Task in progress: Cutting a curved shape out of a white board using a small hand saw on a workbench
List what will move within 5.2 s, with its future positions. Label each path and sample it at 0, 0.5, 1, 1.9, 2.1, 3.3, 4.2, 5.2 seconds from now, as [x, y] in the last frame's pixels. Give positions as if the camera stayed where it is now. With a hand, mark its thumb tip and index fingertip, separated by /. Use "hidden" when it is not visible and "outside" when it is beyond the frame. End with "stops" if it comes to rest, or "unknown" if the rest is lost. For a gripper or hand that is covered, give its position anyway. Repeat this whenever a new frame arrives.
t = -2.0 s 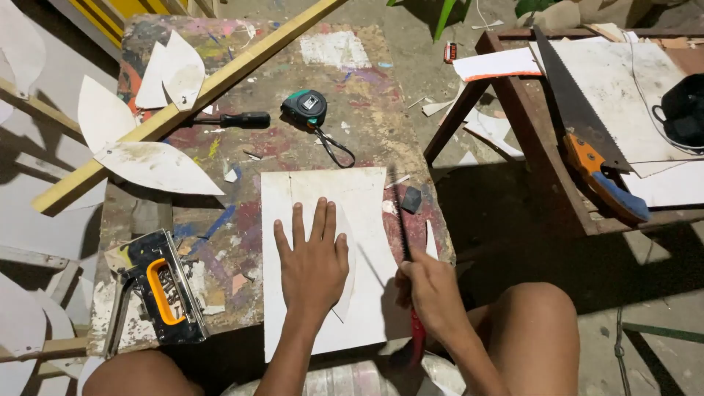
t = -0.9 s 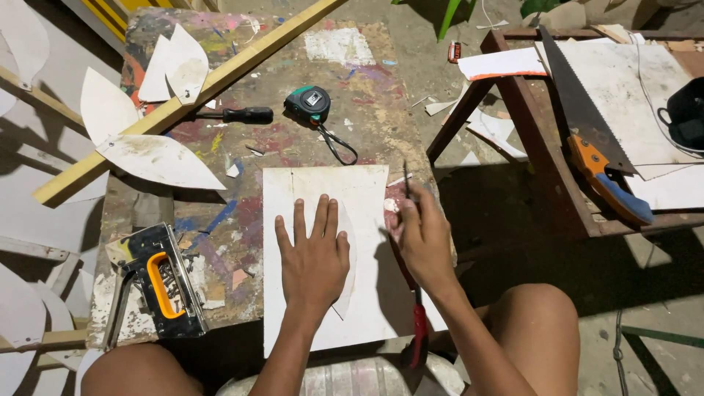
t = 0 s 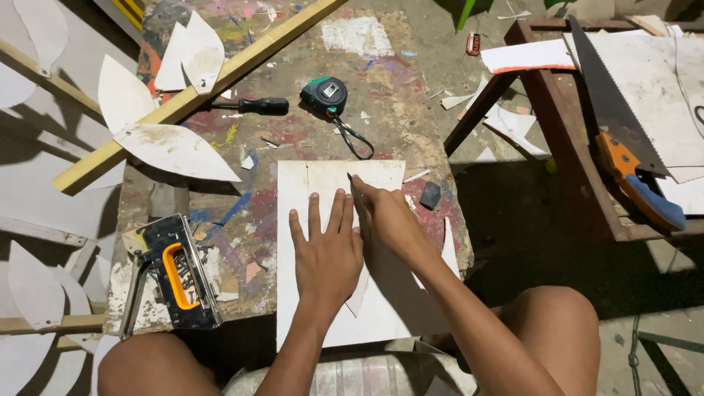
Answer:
small hand saw with red handle: [394, 244] [394, 247] [402, 262] [406, 283] [405, 286] [429, 274] [407, 289] [405, 326]
right hand: [364, 206]/[349, 189] [372, 211]/[356, 188] [381, 231]/[362, 201] [383, 249]/[367, 221] [380, 251]/[367, 221] [406, 236]/[393, 202] [382, 249]/[366, 218] [389, 280]/[376, 243]

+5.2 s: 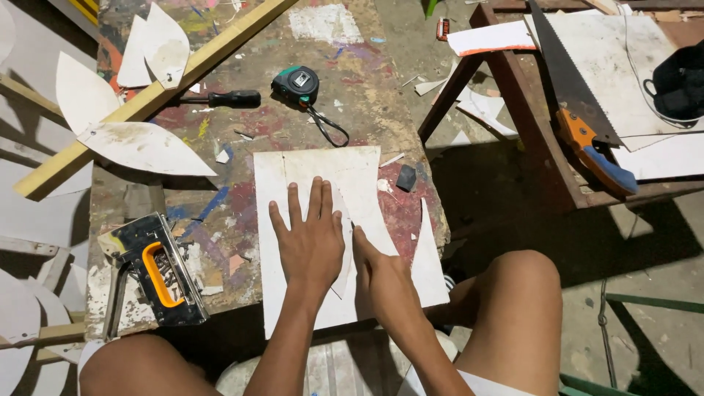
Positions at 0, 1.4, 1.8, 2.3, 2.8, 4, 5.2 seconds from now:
small hand saw with red handle: [387, 303] [378, 344] [383, 317] [380, 319] [375, 339] [377, 393] outside
right hand: [369, 260]/[355, 226] [358, 299]/[353, 261] [360, 256]/[353, 222] [353, 258]/[349, 224] [362, 282]/[352, 242] [366, 329]/[355, 284] [348, 348]/[344, 302]

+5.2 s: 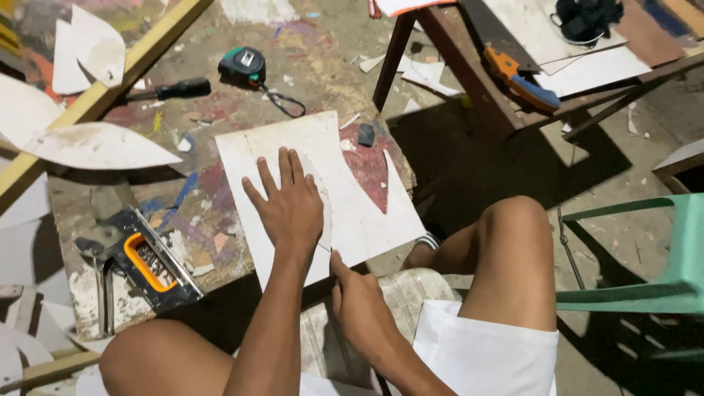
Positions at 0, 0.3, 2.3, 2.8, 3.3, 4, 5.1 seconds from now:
small hand saw with red handle: [361, 335] [371, 302] hidden hidden [395, 250] [403, 244] [375, 227]
white leaf-shaped template: [311, 200] [311, 200] [311, 200] [309, 223] [303, 245] stops
left hand: [309, 178]/[290, 150] [308, 176]/[292, 156] [313, 179]/[293, 151] [306, 212]/[286, 175] [291, 230]/[268, 197] [290, 233]/[262, 194] [289, 233]/[261, 191]
right hand: [346, 286]/[333, 251] [339, 238]/[335, 207] unknown

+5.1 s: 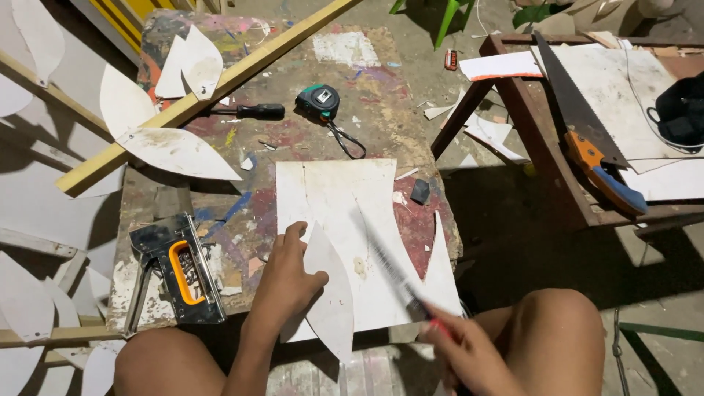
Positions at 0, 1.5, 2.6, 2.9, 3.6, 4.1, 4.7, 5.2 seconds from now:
small hand saw with red handle: [407, 293] [397, 243] [396, 257] [396, 264] [405, 284] [407, 293] [405, 298] [422, 316]
white leaf-shaped template: [328, 293] [328, 298] [346, 297] [347, 296] [348, 298] stops
left hand: [319, 277]/[303, 226] [311, 276]/[325, 228] [360, 264]/[337, 221] [362, 262]/[338, 221] stops
right hand: [422, 328]/[413, 297] [420, 291]/[410, 251] [426, 319]/[406, 266] [420, 322]/[406, 273] [432, 350]/[420, 296] [429, 360]/[421, 305] [429, 371]/[419, 310] [434, 381]/[437, 333]

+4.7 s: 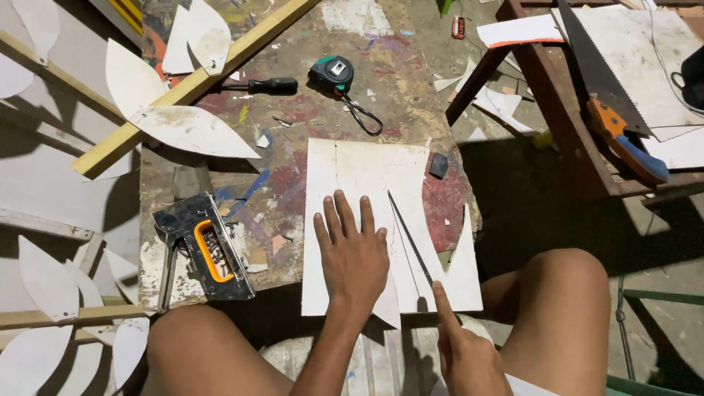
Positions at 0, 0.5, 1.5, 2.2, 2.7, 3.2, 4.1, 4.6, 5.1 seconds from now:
small hand saw with red handle: [426, 272] [443, 288] [425, 276] [435, 279] [427, 277] [425, 275] [445, 292] [463, 290] [444, 271]
white board with curved cutout: [384, 229] [384, 229] [384, 229] [384, 229] [384, 229] [384, 229] [387, 234] [394, 239] [370, 213]
white leaf-shaped template: [374, 275] [374, 275] [374, 275] [374, 275] [374, 275] [374, 275] [360, 275] [361, 281] [350, 255]
left hand: [385, 232]/[363, 196] [384, 233]/[364, 197] [383, 230]/[362, 196] [383, 230]/[364, 197] [383, 229]/[363, 196] [383, 229]/[363, 195] [374, 229]/[326, 202] [358, 271]/[299, 247] [334, 244]/[285, 230]
right hand: [452, 339]/[440, 283] [457, 349]/[459, 304] [446, 342]/[436, 286] [450, 343]/[446, 290] [449, 343]/[438, 288] [448, 340]/[435, 284] [457, 359]/[464, 314] [483, 354]/[495, 322] [469, 329]/[464, 289]

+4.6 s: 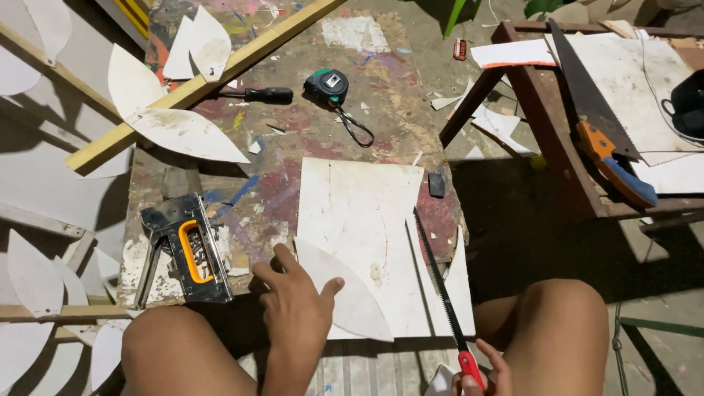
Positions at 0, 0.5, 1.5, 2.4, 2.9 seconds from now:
small hand saw with red handle: [449, 308] [429, 287] [412, 262] [411, 268] [411, 269]
white board with curved cutout: [380, 250] [356, 222] stops
white leaf-shaped template: [343, 290] [332, 262] [340, 274] stops
left hand: [340, 280]/[283, 252] [317, 251]/[269, 233] [364, 242]/[349, 209] stops
right hand: [464, 375]/[480, 343] [451, 348]/[448, 306] [446, 320]/[430, 284] [446, 349]/[436, 298] [445, 344]/[434, 297]

